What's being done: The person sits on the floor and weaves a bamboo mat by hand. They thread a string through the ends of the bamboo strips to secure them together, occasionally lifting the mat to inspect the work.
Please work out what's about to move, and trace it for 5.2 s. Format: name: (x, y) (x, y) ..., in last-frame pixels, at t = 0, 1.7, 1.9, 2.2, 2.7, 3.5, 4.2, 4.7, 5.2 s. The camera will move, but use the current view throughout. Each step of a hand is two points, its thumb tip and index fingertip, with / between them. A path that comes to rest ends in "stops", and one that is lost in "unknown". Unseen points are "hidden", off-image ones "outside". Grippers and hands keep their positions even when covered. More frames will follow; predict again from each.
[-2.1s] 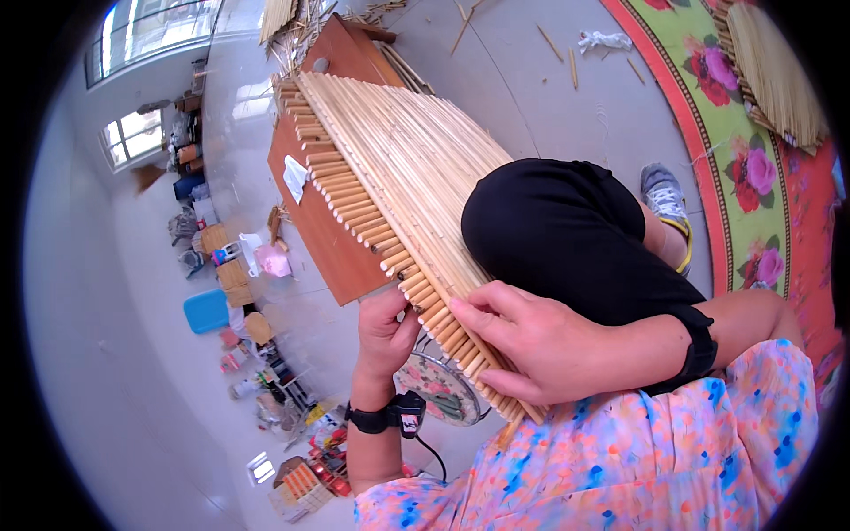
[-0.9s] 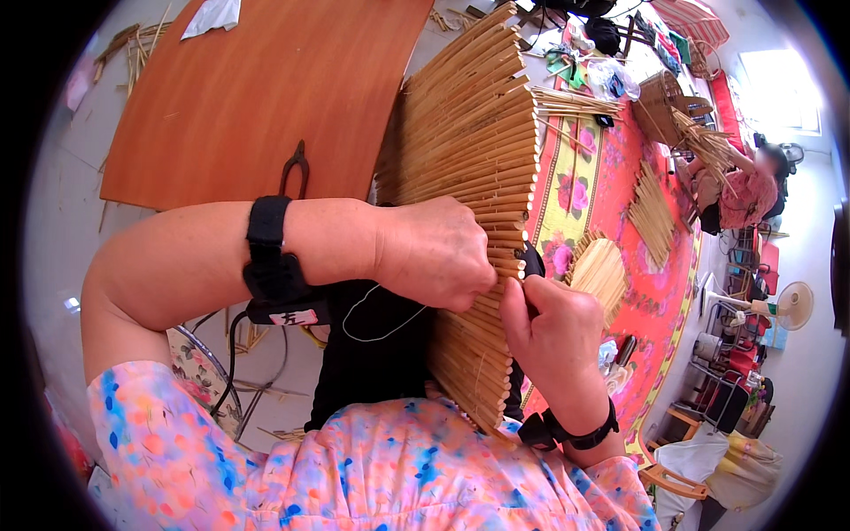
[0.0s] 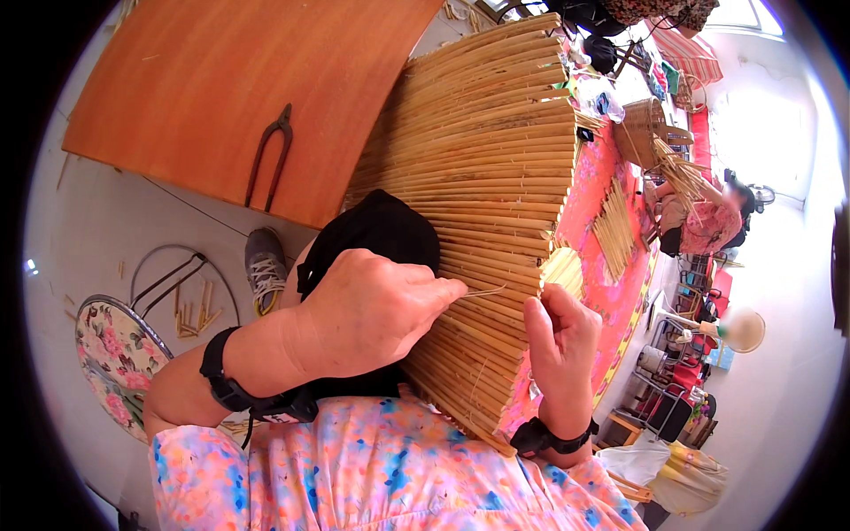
white string with needle: (481, 292) hidden (253, 297) (424, 335) (444, 337) stops
right hand: (529, 301)/(532, 304) (490, 330)/(475, 309) (491, 344)/(474, 319) (495, 358)/(478, 333) (496, 366)/(484, 328) stops

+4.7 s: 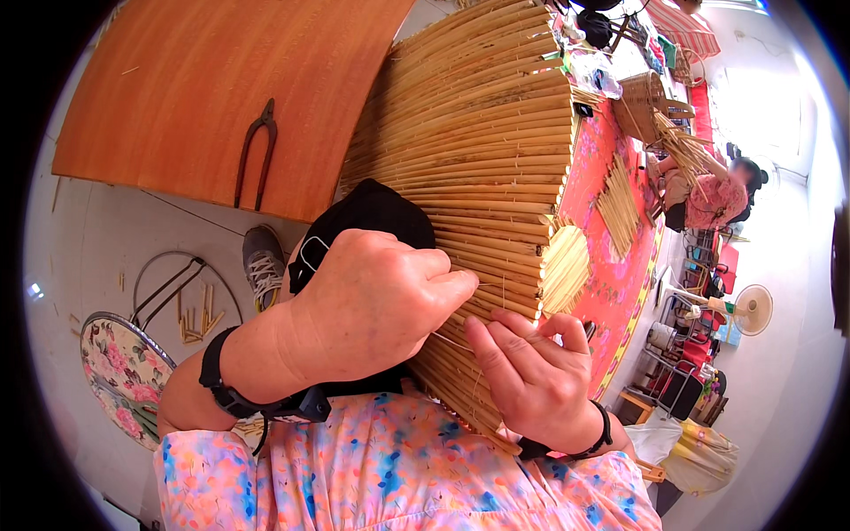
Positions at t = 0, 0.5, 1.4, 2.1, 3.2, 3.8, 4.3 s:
large bamboo stick mat: (474, 192) (472, 193) (473, 192) (469, 190) (492, 206) (500, 195) (502, 197)
white string with needle: (445, 335) (443, 336) (443, 334) (447, 344) (435, 279) (424, 277) (416, 277)
left hand: (436, 298)/(457, 282) (434, 300)/(455, 283) (434, 295)/(454, 281) (438, 297)/(461, 281) (411, 274)/(430, 266) (408, 273)/(426, 266) (402, 271)/(418, 266)
right hand: (495, 361)/(484, 320) (495, 363)/(484, 320) (496, 362)/(485, 319) (493, 367)/(482, 329) (476, 331)/(491, 287) (473, 336)/(487, 290) (472, 338)/(490, 292)

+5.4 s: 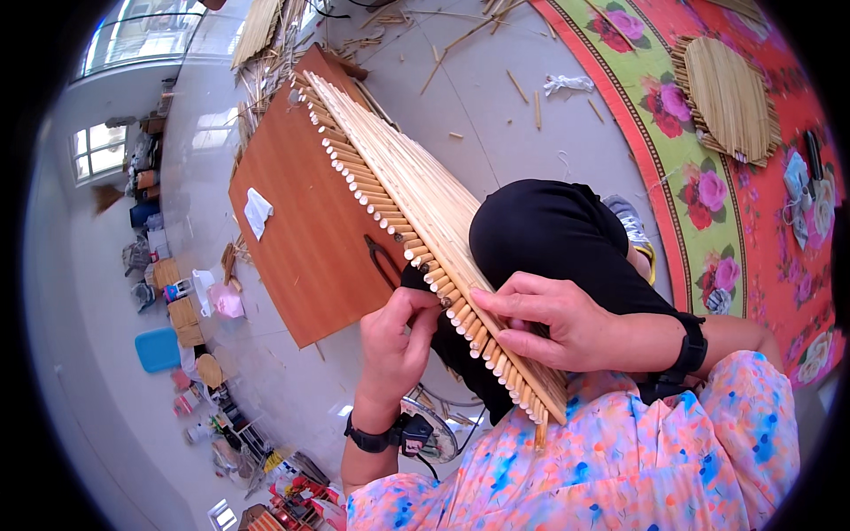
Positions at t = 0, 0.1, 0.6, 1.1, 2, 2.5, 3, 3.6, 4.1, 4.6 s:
large bamboo stick mat: (422, 219) (422, 217) (425, 218) (425, 227) (349, 364) (362, 372) (445, 318) (459, 282) (453, 289) (443, 283)
white string with needle: (441, 308) (441, 306) (484, 272) (431, 316) hidden hidden hidden hidden (471, 365) (452, 398)
left hand: (431, 307)/(432, 306) (431, 306)/(433, 307) (440, 299)/(434, 297) (399, 262)/(375, 243) (344, 390)/(321, 367) (351, 384)/(333, 361) (417, 346)/(408, 317) (433, 341)/(421, 327) (470, 357)/(462, 362) (439, 385)/(441, 386)
right hand: (507, 335)/(475, 298) (508, 334)/(475, 298) (507, 334)/(475, 296) (509, 344)/(480, 294) (485, 423)/(433, 418) (495, 433)/(441, 444) (574, 429)/(524, 426) (513, 370)/(472, 352) (512, 373)/(475, 361) (518, 373)/(483, 363)

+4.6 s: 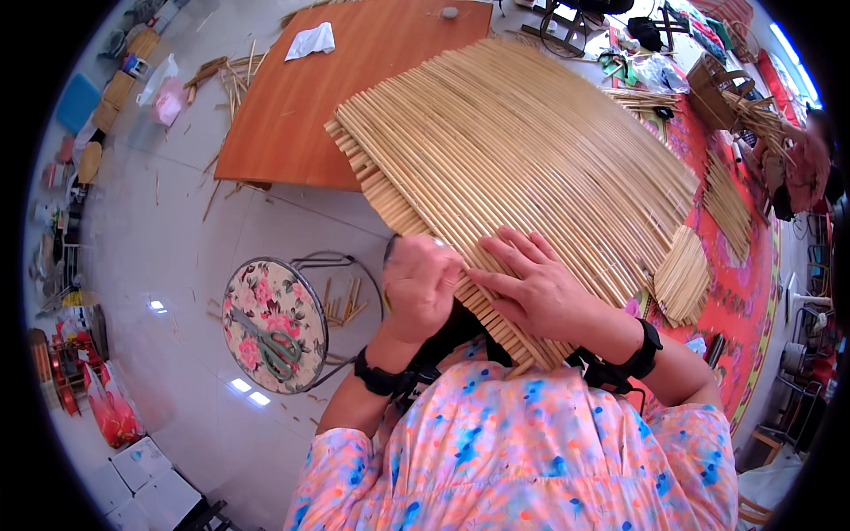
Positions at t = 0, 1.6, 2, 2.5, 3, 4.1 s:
large bamboo stick mat: (511, 183) (531, 186) (531, 189) (525, 191) (523, 166) (717, 228)
white string with needle: (464, 269) (520, 111) (472, 215) (474, 216) (474, 182) (657, 259)
right hand: (497, 301)/(476, 272) (505, 315)/(480, 282) (531, 308)/(519, 290) (592, 321)/(598, 296) (562, 259)/(553, 240) (723, 326)/(726, 306)

